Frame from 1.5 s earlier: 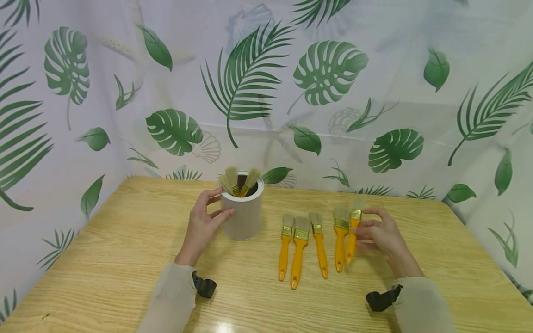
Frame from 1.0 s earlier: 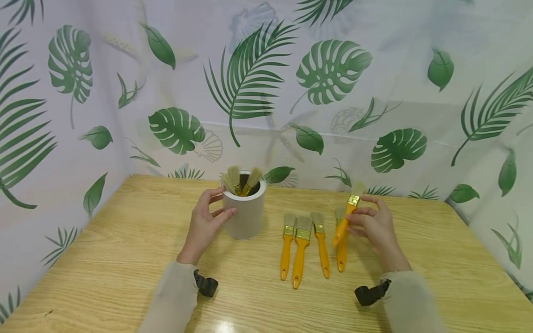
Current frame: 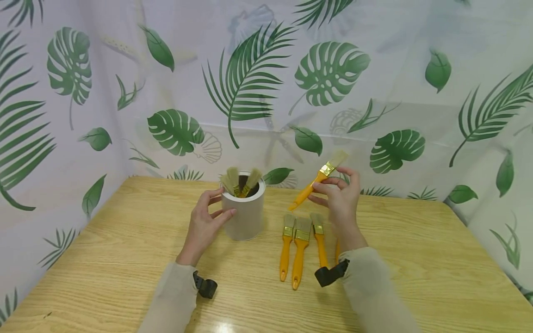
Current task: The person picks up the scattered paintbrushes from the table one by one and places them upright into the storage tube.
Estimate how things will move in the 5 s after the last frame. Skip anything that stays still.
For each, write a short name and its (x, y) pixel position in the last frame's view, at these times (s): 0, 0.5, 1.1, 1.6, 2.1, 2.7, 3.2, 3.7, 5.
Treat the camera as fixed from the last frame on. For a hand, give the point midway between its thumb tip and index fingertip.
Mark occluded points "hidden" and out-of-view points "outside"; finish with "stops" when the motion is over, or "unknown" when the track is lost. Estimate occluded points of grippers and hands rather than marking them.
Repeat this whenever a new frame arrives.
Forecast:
narrow yellow-handled paintbrush: (318, 180) (295, 166) (275, 167) hidden hidden hidden hidden hidden hidden
right hand: (328, 175) (308, 162) (286, 166) (287, 175) (310, 181) (334, 189) (344, 200) (352, 214) (347, 230)

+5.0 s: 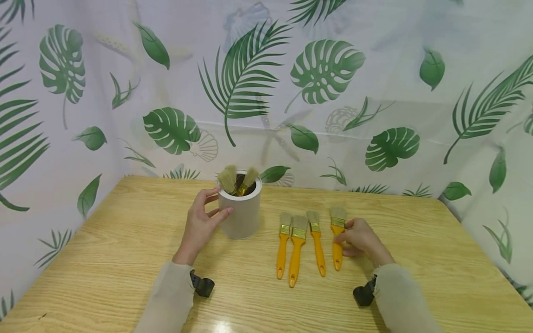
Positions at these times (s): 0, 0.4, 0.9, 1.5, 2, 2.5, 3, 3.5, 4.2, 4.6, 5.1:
wide yellow-handled paintbrush: (337, 238) (339, 235) (340, 227) (333, 217) (327, 208) (322, 194) (317, 181) (310, 169) (285, 160) (267, 161) hidden
right hand: (343, 227) (344, 225) (346, 215) (341, 204) (339, 197) (334, 188) (331, 177) (323, 168) (301, 161) (281, 163) (280, 170)

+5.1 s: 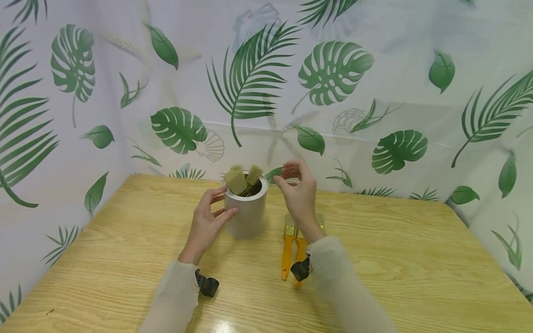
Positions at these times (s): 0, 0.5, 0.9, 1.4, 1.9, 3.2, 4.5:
narrow yellow-handled paintbrush: (321, 224) (321, 224) (321, 224) (321, 224) (321, 224) (324, 244) (323, 240)
right hand: (286, 171) (305, 179) (317, 187) (325, 195) (331, 208) (327, 232) (326, 225)

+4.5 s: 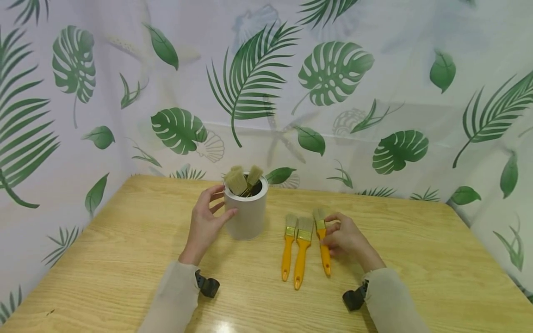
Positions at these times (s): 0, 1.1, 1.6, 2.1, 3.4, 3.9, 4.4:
narrow yellow-handled paintbrush: (323, 240) (321, 215) (321, 190) (318, 180) (259, 173) hidden hidden
right hand: (326, 226) (329, 200) (330, 183) (327, 176) (282, 168) (302, 176) (315, 191)

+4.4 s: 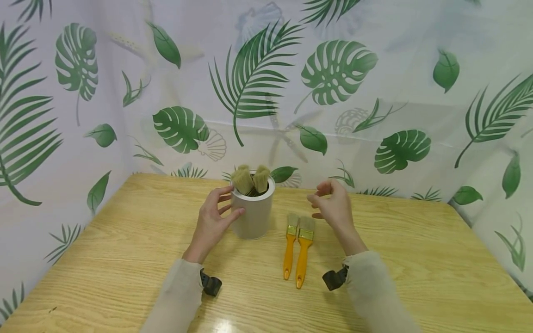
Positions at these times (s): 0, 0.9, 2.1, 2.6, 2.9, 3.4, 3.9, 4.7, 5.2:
wide yellow-handled paintbrush: (303, 251) (303, 251) (307, 252) (306, 241) (309, 234) (309, 225) (313, 207) (314, 180) (316, 167)
right hand: (317, 190) (319, 221) (312, 235) (314, 224) (318, 217) (321, 208) (325, 195) (327, 175) (327, 166)

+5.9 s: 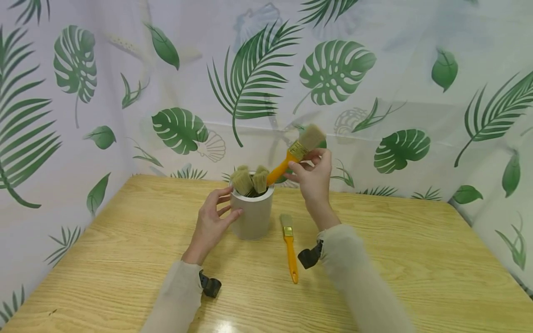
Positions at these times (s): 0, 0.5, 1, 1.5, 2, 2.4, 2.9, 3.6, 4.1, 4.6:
wide yellow-handled paintbrush: (294, 156) (248, 176) hidden hidden hidden hidden hidden hidden hidden hidden
narrow yellow-handled paintbrush: (291, 248) (291, 248) (291, 248) (291, 248) (291, 248) (291, 248) (294, 251) (296, 248) (297, 234) (300, 214)
right hand: (303, 158) (282, 164) (298, 179) (308, 200) (306, 219) (302, 228) (299, 238) (300, 233) (304, 217) (308, 201)

